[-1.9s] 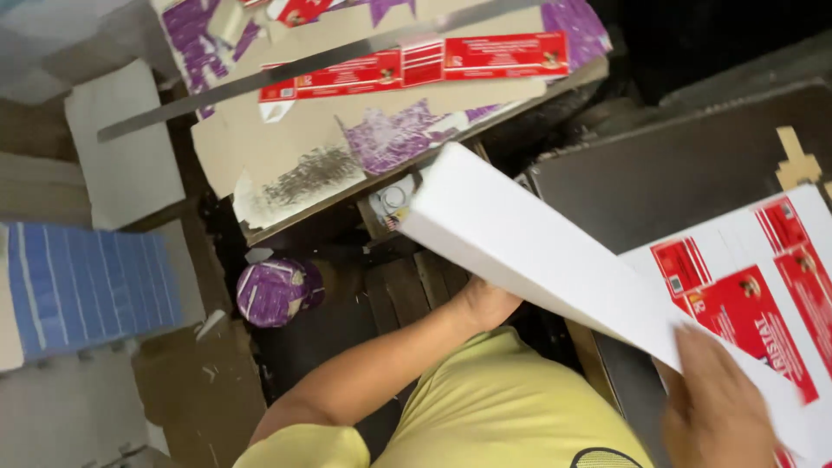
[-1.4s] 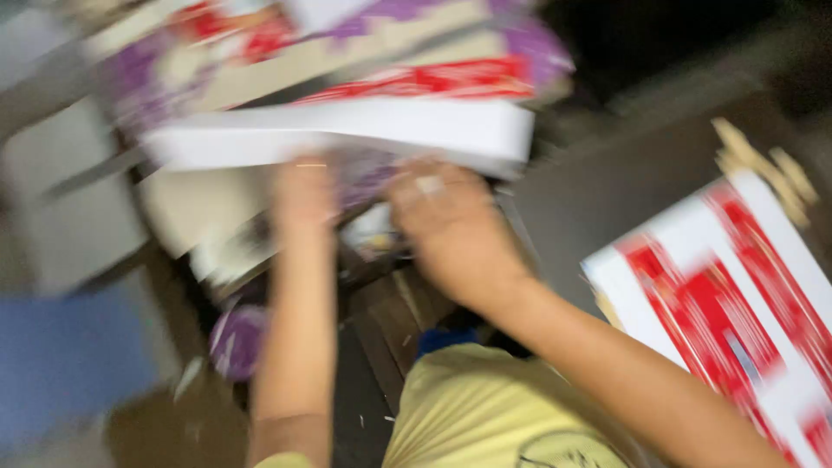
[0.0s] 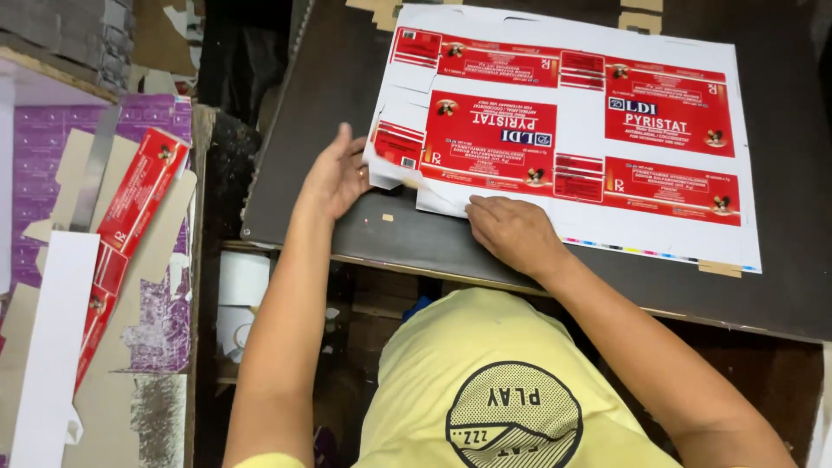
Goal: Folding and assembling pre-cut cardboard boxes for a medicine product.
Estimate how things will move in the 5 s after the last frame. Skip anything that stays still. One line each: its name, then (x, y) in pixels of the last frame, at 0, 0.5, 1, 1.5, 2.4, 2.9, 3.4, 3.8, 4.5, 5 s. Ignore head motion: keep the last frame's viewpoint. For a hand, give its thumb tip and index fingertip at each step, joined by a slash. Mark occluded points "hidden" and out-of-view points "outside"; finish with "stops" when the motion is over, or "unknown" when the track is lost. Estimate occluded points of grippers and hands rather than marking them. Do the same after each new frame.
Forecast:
red and white printed die-cut sheet: (566, 137) (586, 122) (607, 142) (607, 127) (604, 199) (711, 260) (696, 253) outside (635, 219) (593, 185)
red Pyristat box blank with brown back: (533, 162) (549, 152) (567, 181) (567, 175) (554, 227) (656, 290) (639, 291) (763, 348) (573, 266) (535, 240)
left hand: (331, 120)/(374, 136) (405, 118)/(411, 104) (406, 174)/(403, 141) (415, 195)/(417, 174) (421, 244)/(406, 212) (627, 349)/(647, 268) (663, 340)/(692, 307) (695, 332)/(721, 314) (654, 344)/(672, 324) (632, 351)/(650, 334)
right hand: (473, 221)/(472, 208) (623, 192)/(650, 173) (709, 208)/(756, 215) (737, 208)/(766, 213) (733, 303)/(722, 289) (754, 306)/(735, 292) (699, 300)/(689, 293) (765, 341)/(811, 331) (626, 276)/(618, 262) (629, 273)/(608, 261)

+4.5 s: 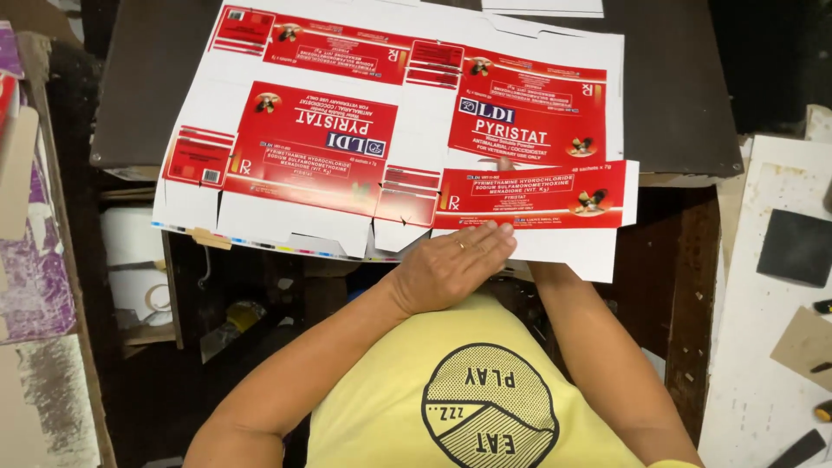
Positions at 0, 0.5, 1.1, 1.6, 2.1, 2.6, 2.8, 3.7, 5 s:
red and white printed die-cut sheet: (416, 117) (415, 107) (410, 110) (427, 94) (426, 104) (429, 103) (425, 103) (433, 96) (411, 104)
red Pyristat box blank with brown back: (364, 182) (363, 177) (374, 183) (386, 185) (387, 188) (387, 192) (385, 190) (388, 191) (371, 202)
left hand: (497, 260)/(508, 236) (484, 272)/(499, 251) (466, 158)/(465, 150) (475, 161)/(468, 162) (497, 164)/(482, 167) (497, 168)/(484, 171) (497, 167)/(485, 171) (500, 142)/(484, 149) (399, 102)/(387, 88)
right hand: (491, 198)/(488, 186) (500, 196)/(485, 187) (534, 202)/(499, 190) (492, 249)/(501, 230) (489, 252)/(494, 231) (494, 255)/(496, 244) (494, 254)/(495, 242) (492, 277)/(492, 260) (493, 288)/(493, 259)

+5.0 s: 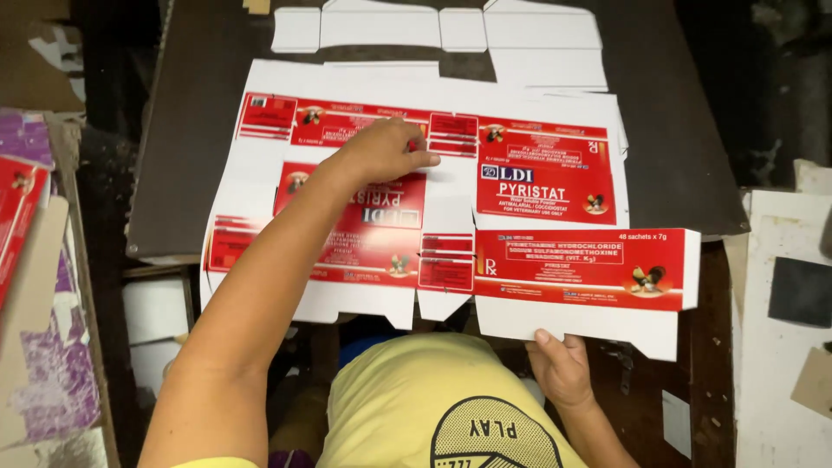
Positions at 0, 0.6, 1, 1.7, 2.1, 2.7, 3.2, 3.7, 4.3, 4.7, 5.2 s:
red and white printed die-cut sheet: (442, 156) (459, 150) (455, 147) (463, 147) (465, 147) (465, 139) (460, 148) (450, 157) (450, 157) (301, 135) (439, 166)
red Pyristat box blank with brown back: (410, 254) (426, 250) (417, 246) (406, 250) (413, 246) (410, 234) (399, 234) (402, 251) (412, 254) (490, 186) (584, 108)
left hand: (436, 160)/(421, 145) (420, 186)/(399, 163) (415, 185)/(392, 151) (402, 164)/(389, 150) (424, 190)/(417, 170) (431, 192)/(439, 175) (435, 202)/(447, 177) (268, 184)/(276, 184) (258, 233)/(266, 189) (271, 228)/(272, 192) (237, 168)/(279, 150)
right hand: (538, 335)/(535, 306) (546, 320)/(541, 303) (530, 320)/(523, 309) (441, 180)/(432, 173) (438, 179)/(430, 184) (436, 192)/(423, 172) (453, 222)/(439, 181) (438, 219)/(438, 212) (485, 224)/(495, 222) (575, 219)/(575, 188) (591, 176)/(542, 121)

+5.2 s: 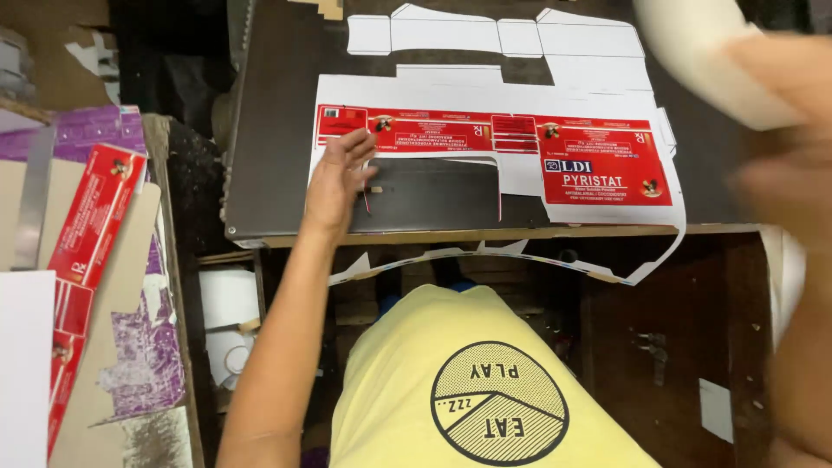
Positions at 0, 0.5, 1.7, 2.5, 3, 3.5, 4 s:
red and white printed die-cut sheet: (510, 149) (564, 117) stops
red Pyristat box blank with brown back: (709, 52) (539, 173) (523, 174) (538, 172) (488, 179) (489, 185) (510, 190)
left hand: (343, 143)/(368, 133) (323, 149)/(386, 127) (437, 167)/(432, 147) (445, 170)/(440, 147) (447, 185)/(426, 132) (446, 162)/(428, 133) (458, 161)/(455, 139)
right hand: (705, 116)/(673, 63) (521, 246)/(502, 225) (678, 205)/(697, 202) (708, 193)/(682, 153) (535, 183)/(550, 151) (537, 194)/(542, 168) (586, 167)/(582, 162)

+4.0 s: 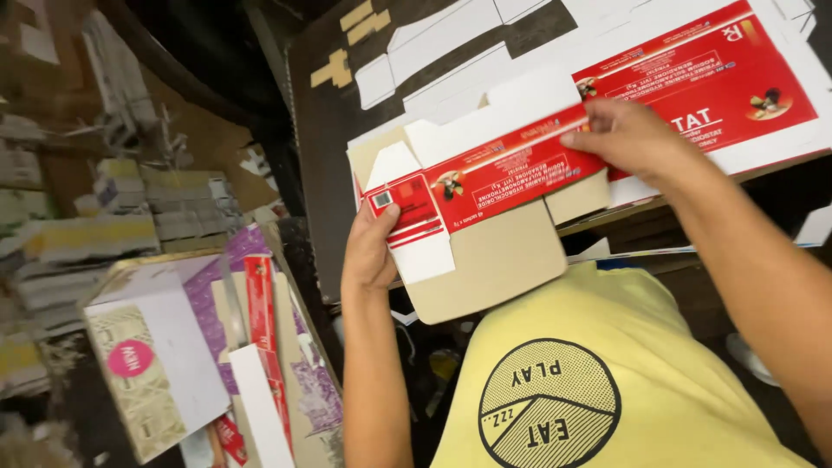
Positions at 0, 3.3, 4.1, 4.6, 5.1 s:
red Pyristat box blank with brown back: (481, 202) (461, 139) (381, 207) (372, 216) (374, 216)
left hand: (403, 207)/(403, 181) (376, 290)/(375, 256) (291, 275)/(276, 238) (289, 285)/(271, 244) (286, 288)/(274, 248)

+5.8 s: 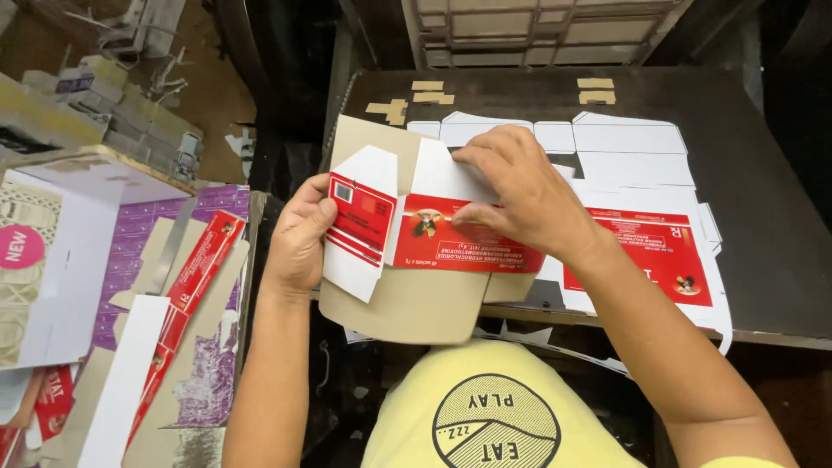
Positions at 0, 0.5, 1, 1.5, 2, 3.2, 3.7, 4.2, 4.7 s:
red Pyristat box blank with brown back: (429, 231) (432, 228) (430, 230) (431, 230) (428, 230) (403, 245) (390, 236) (387, 226) (378, 221)
right hand: (455, 227)/(458, 156) (458, 243)/(462, 161) (455, 241)/(471, 157) (457, 244)/(471, 160) (456, 242)/(473, 173) (453, 261)/(460, 189) (478, 248)/(482, 191) (482, 237)/(505, 192) (483, 242)/(486, 194)

